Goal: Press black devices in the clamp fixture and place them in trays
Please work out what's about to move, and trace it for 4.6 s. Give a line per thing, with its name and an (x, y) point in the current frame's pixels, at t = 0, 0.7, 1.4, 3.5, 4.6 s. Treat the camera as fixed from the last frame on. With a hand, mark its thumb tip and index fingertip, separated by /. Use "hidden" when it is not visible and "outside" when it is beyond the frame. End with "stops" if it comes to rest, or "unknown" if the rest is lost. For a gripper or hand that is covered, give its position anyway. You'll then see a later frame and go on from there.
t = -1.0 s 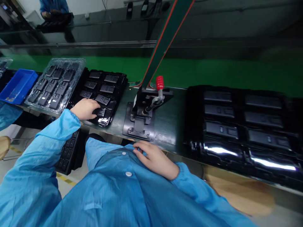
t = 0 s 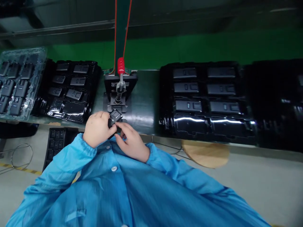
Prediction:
left hand: (112, 123)/(109, 120) (114, 120)/(113, 116) (115, 121)/(114, 116) unknown
right hand: (117, 135)/(113, 124) (119, 124)/(118, 113) (121, 123)/(119, 113) unknown

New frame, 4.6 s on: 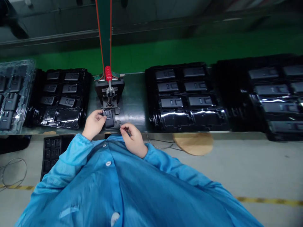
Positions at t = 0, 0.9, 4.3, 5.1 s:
black rectangular device: (109, 119) (117, 134) (203, 116) (203, 116)
left hand: (107, 116)/(104, 113) (113, 133)/(108, 126) unknown
right hand: (122, 129)/(121, 128) (118, 130)/(120, 125) (113, 135)/(112, 138) (113, 136)/(113, 138)

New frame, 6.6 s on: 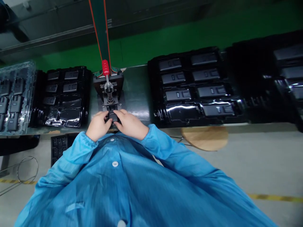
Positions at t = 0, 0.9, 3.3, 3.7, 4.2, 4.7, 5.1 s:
black rectangular device: (113, 117) (112, 113) hidden (112, 115) (112, 114) (112, 118) (115, 126)
left hand: (110, 119)/(110, 113) (103, 128)/(103, 122) (97, 125)/(98, 105) (108, 120)/(107, 115) (110, 115)/(108, 113) (113, 120)/(107, 112) (113, 130)/(109, 120)
right hand: (116, 123)/(113, 112) (127, 92)/(125, 83) (95, 109)/(95, 107) (102, 62)/(108, 63) (118, 120)/(118, 116) (117, 118)/(118, 115) (118, 125)/(118, 119)

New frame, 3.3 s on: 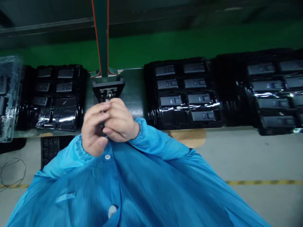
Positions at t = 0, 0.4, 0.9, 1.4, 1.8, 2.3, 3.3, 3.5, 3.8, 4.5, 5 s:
black rectangular device: hidden (109, 117) (109, 117) (110, 122) (113, 132) (117, 134) (135, 129) (138, 129) (146, 134) (195, 118) (196, 130)
left hand: (98, 136)/(98, 112) (105, 123)/(104, 117) (106, 117)/(104, 115) (110, 124)/(104, 115) (111, 135)/(107, 124) (114, 136)/(108, 124) (132, 130)/(125, 119) (135, 129)/(129, 119) (147, 133)/(141, 122) (173, 134)/(164, 127) (205, 129)/(204, 118)
right hand: (96, 119)/(96, 114) (104, 66)/(109, 67) (114, 122)/(114, 118) (114, 122)/(114, 117) (117, 130)/(116, 123) (120, 131)/(120, 123) (142, 126)/(140, 119) (145, 126)/(143, 120) (151, 132)/(149, 125) (211, 119)/(211, 118) (217, 136)/(215, 130)

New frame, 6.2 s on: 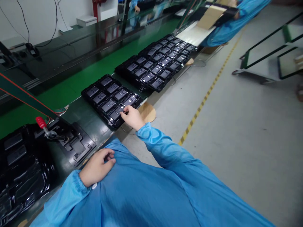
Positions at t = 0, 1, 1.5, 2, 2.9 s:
left hand: (115, 160)/(116, 155) (119, 151)/(117, 156) unknown
right hand: (122, 112)/(125, 111) (122, 123)/(124, 130) (100, 146)/(103, 147) (93, 145)/(97, 146) (92, 143)/(96, 145)

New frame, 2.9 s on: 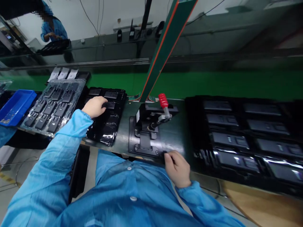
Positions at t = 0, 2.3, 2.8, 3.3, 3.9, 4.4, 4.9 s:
black molded plastic tray: hidden hidden hidden hidden outside (262, 141) (260, 142)

